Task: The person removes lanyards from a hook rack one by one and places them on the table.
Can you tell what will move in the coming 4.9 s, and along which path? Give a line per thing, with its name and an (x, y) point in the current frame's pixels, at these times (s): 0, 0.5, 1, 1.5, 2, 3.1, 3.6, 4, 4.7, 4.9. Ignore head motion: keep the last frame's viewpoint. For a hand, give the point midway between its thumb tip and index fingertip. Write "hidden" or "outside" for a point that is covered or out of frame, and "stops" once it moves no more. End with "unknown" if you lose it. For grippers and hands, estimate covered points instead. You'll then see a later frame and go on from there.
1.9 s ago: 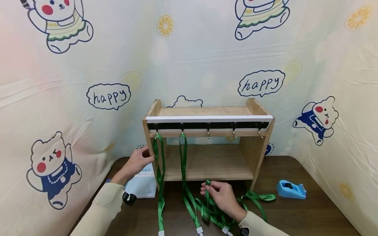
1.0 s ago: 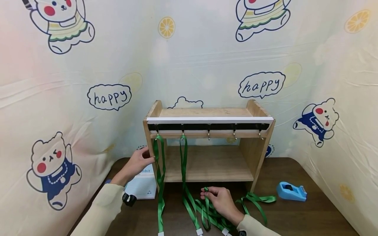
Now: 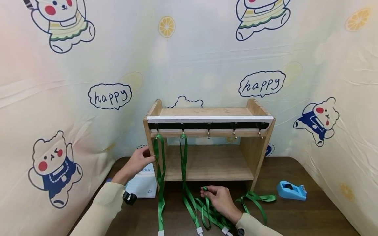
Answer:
right hand: (197, 192) (197, 193) (197, 192) (197, 190) (200, 181) (209, 150) (194, 144) (186, 144) (178, 141) (177, 142)

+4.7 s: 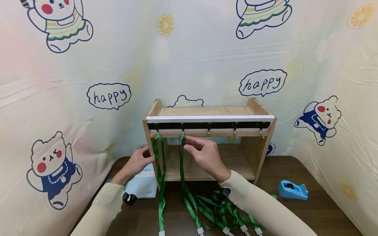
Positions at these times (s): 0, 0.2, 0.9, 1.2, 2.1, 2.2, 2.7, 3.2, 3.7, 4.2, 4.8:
green lanyard with white clip: (183, 184) (183, 184) (181, 183) (179, 184) (179, 184) (179, 184) (180, 185) (181, 186) (182, 191) (186, 196) (188, 204)
right hand: (178, 142) (176, 142) (170, 142) (169, 141) (169, 139) (169, 140) (168, 142) (172, 146) (179, 154) (182, 162) (180, 174)

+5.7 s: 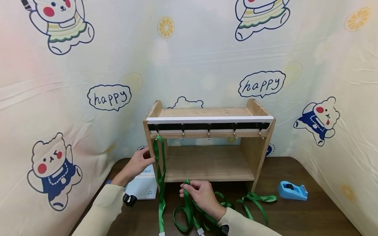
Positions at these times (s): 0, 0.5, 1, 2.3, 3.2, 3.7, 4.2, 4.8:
right hand: (176, 187) (174, 193) (171, 199) (168, 201) (171, 203) (171, 200) (172, 184) (169, 154)

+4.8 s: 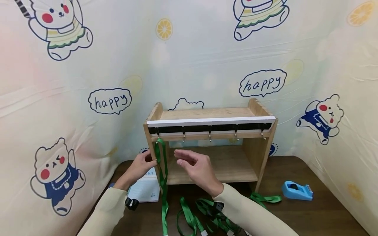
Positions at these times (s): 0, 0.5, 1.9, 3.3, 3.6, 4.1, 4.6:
green lanyard with white clip: (164, 187) (164, 187) (162, 188) (163, 190) (163, 194) (162, 204) (162, 212)
right hand: (170, 157) (160, 148) (146, 147) (147, 147) (147, 153) (145, 168) (145, 181)

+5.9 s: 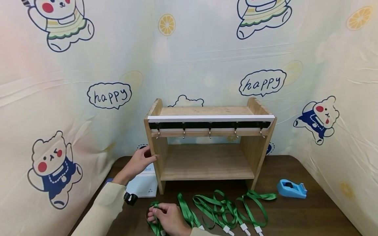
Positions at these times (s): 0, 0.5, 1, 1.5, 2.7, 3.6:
right hand: (144, 212) (147, 204) (151, 198) (161, 188) (198, 170) (226, 160)

